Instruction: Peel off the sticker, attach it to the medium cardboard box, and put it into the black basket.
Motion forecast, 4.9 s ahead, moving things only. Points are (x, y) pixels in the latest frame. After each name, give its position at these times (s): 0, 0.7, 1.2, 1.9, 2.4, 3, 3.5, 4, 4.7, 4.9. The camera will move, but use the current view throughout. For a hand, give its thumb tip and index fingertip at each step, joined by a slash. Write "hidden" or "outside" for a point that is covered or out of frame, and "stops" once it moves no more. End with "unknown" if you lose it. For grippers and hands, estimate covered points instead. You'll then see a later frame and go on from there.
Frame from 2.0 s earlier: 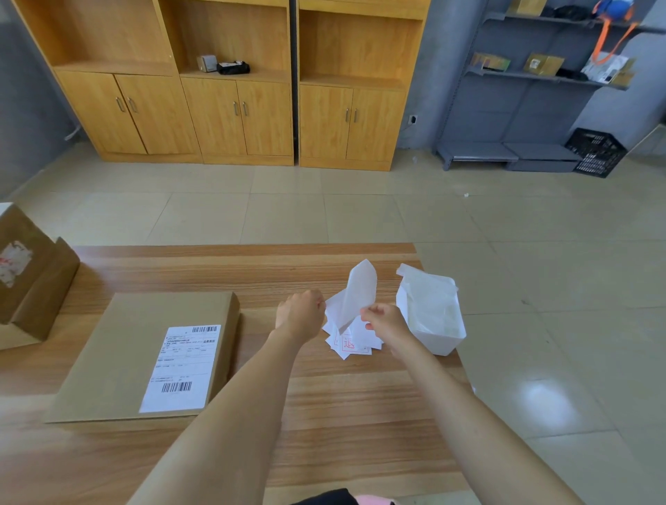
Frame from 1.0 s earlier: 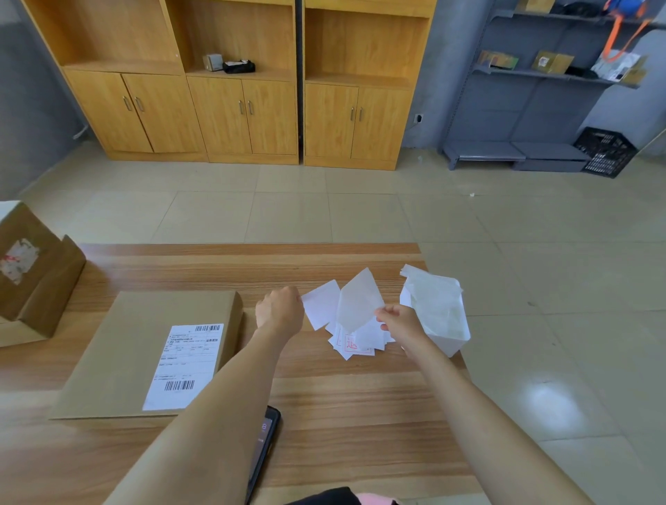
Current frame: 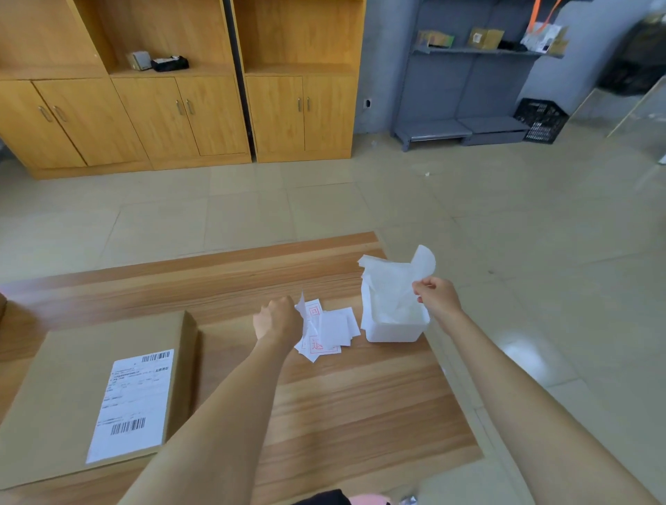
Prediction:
white sticker with red characters: (302, 312) (300, 311) (306, 312) (306, 327) (280, 341) (246, 360) (116, 402) (67, 431) stops
translucent sticker backing paper: (420, 267) (394, 282) (393, 296) (393, 296) (393, 296) (393, 296) hidden hidden hidden hidden
left hand: (282, 311)/(286, 312) (280, 312)/(284, 315) (286, 311)/(289, 313) (291, 326)/(296, 324) (257, 344)/(250, 342) (218, 358)/(219, 365) (78, 403)/(83, 411) (32, 437)/(32, 446) (29, 440)/(35, 437) (34, 436)/(31, 435)
right hand: (415, 284)/(414, 289) (403, 292)/(404, 306) (404, 280)/(401, 282) (295, 343)/(301, 329) (294, 326)/(297, 325) (262, 346)/(263, 342) (135, 397)/(138, 384) (88, 421)/(94, 404) (91, 425)/(91, 411) (87, 425)/(96, 406)

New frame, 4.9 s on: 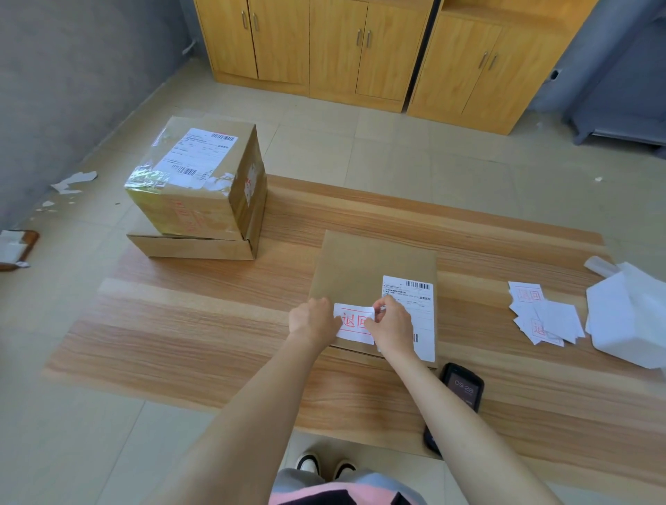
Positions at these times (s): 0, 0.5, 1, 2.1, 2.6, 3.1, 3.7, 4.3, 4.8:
white sticker with red characters: (355, 323) (356, 318) (351, 322) (353, 321) (350, 313) (321, 294) (257, 332) outside outside
flat medium cardboard box: (376, 295) (376, 295) (376, 295) (375, 295) (368, 283) (336, 258) (278, 288) outside outside
left hand: (333, 313)/(323, 310) (355, 322)/(355, 288) (347, 344)/(345, 304) (342, 321)/(311, 297) (332, 311)/(304, 294) (297, 293)/(263, 277) (191, 314)/(182, 311) outside outside
right hand: (369, 321)/(374, 308) (355, 320)/(364, 292) (343, 338)/(357, 306) (387, 322)/(439, 302) (391, 313)/(428, 286) (368, 284)/(403, 251) (322, 301)/(367, 270) (49, 327)/(132, 268) outside

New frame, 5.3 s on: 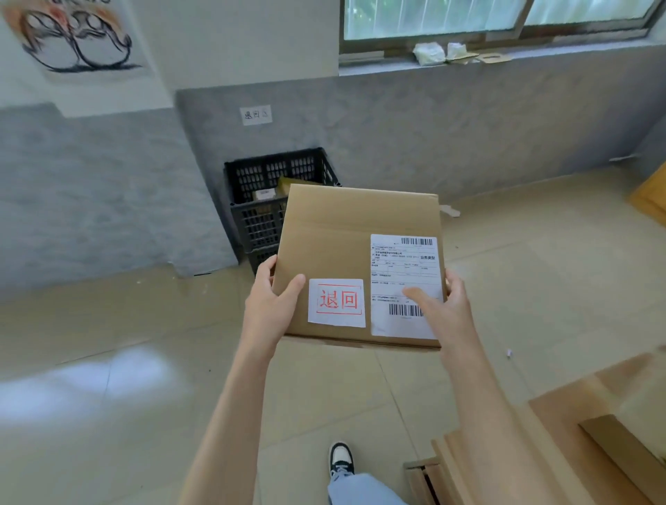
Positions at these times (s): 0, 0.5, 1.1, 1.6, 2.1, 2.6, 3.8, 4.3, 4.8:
white sticker with red characters: (337, 302) (313, 233) (286, 161) (295, 145) (301, 142) (296, 165) (301, 191) stops
flat medium cardboard box: (359, 264) (328, 206) (297, 145) (302, 132) (305, 133) (298, 156) (300, 182) stops
left hand: (300, 271)/(276, 250) (281, 212)/(262, 202) (263, 145)/(250, 143) (274, 130)/(263, 131) (283, 132)/(273, 134) (279, 156)/(270, 157) (288, 187)/(277, 193) stops
right hand: (405, 289)/(430, 267) (365, 216)/(383, 202) (325, 149)/(344, 143) (326, 134)/(345, 134) (327, 131)/(337, 132) (317, 155)/(325, 154) (313, 172)/(320, 173) (314, 177)/(322, 178) (316, 179)/(323, 180)

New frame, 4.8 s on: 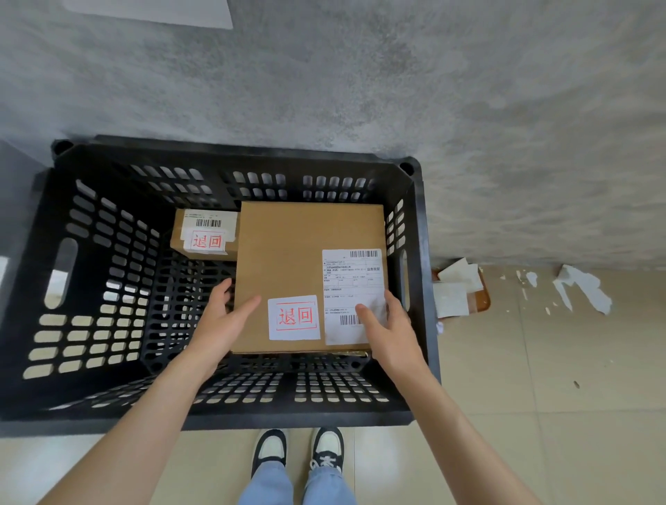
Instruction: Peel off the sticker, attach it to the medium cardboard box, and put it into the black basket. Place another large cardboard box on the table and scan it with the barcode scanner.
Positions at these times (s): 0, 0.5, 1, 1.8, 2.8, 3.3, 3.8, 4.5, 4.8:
left hand: (258, 291)/(228, 272) (230, 327)/(215, 283) unknown
right hand: (359, 302)/(382, 283) (430, 319)/(451, 277) unknown

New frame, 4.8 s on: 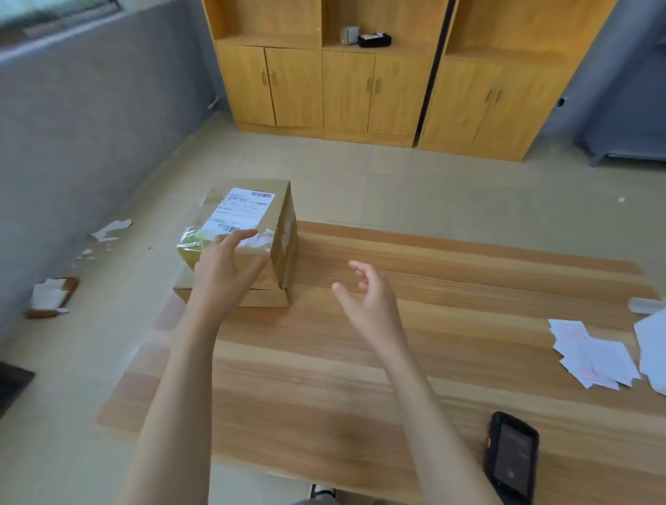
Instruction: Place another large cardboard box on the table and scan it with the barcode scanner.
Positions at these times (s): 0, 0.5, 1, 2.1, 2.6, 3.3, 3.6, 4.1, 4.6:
tall cardboard box with shiny tape: (239, 229) (239, 229) (248, 225) (427, 333) (428, 335) (424, 335) (426, 334) (428, 336) (431, 327)
black handheld barcode scanner: (512, 461) (512, 461) (512, 461) (512, 461) (512, 461) (507, 462) (509, 455) (518, 356) (451, 368)
left hand: (267, 253)/(257, 229) (223, 234)/(202, 213) (231, 228)/(208, 205) (417, 363)/(395, 312) (428, 375)/(394, 309) (431, 378)/(395, 311) (431, 378)/(397, 310) (430, 378)/(396, 312) (416, 368)/(396, 308)
right hand: (334, 282)/(346, 260) (246, 236)/(267, 207) (246, 230)/(271, 201) (440, 361)/(465, 326) (499, 394)/(539, 385) (479, 473)/(548, 457) (482, 453)/(501, 450) (504, 357)/(491, 346) (430, 376)/(436, 363)

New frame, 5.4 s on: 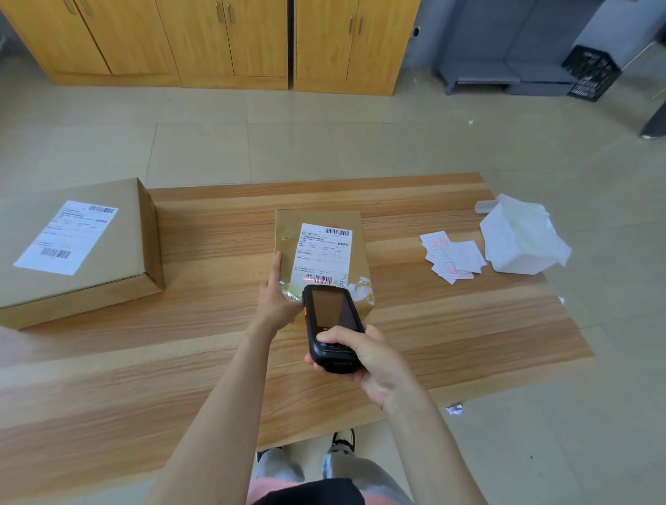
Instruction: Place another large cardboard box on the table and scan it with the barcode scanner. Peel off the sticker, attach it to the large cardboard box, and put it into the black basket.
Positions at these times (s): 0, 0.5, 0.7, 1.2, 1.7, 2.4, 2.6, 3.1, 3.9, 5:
black handheld barcode scanner: (334, 327) (331, 320) (330, 323) (340, 312) (418, 309) (402, 355) stops
left hand: (311, 299)/(277, 251) (309, 304)/(277, 251) (310, 304)/(278, 252) (318, 302)/(276, 256) (323, 302)/(276, 256) (323, 302)/(278, 255) (322, 302)/(279, 255) (321, 300)/(277, 254) (333, 265)/(314, 238) (465, 278)/(447, 264)
right hand: (311, 341)/(322, 329) (310, 333)/(320, 324) (310, 335)/(316, 330) (320, 327)/(330, 311) (398, 317)/(412, 306) (382, 381)/(403, 364) (381, 382)/(402, 367) (384, 382)/(407, 367) (391, 316)/(412, 297) (486, 281)/(489, 269)

